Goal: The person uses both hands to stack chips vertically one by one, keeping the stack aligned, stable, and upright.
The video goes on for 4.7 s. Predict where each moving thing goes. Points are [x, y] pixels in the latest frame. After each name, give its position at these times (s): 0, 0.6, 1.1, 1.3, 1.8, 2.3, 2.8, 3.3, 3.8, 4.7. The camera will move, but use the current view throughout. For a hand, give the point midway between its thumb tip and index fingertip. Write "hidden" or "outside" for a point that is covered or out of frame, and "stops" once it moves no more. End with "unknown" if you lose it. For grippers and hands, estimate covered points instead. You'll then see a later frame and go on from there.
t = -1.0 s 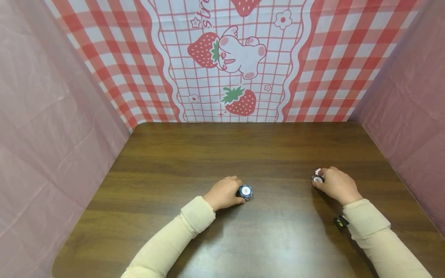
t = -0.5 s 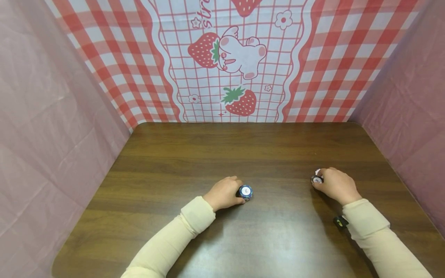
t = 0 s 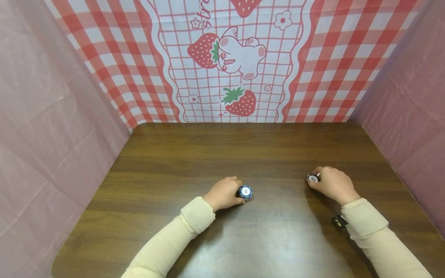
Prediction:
dark poker chip with white center: [313, 178] [297, 175] [279, 175] [272, 175] [258, 179] [250, 185] [248, 188] stops
right hand: [314, 178] [299, 176] [282, 175] [274, 176] [261, 180] [252, 186] [250, 189] stops

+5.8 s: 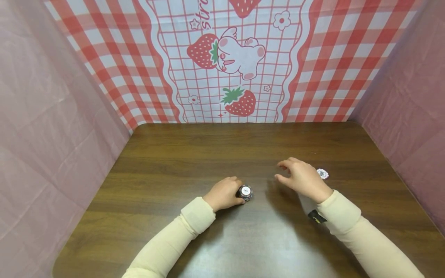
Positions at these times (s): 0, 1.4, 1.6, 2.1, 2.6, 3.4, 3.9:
white poker chip: [322, 174] [322, 174] [320, 172] [320, 173] [320, 172] [317, 171] [305, 169]
right hand: [280, 171] [320, 171] [321, 173] [321, 174] [323, 176] [319, 175] [308, 171]

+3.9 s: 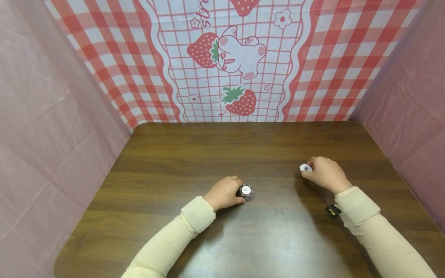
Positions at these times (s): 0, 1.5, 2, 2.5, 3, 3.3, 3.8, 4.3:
white poker chip: [306, 168] [260, 177] [251, 182] [249, 186] [247, 188] stops
right hand: [309, 171] [263, 177] [254, 183] [251, 187] [249, 190] stops

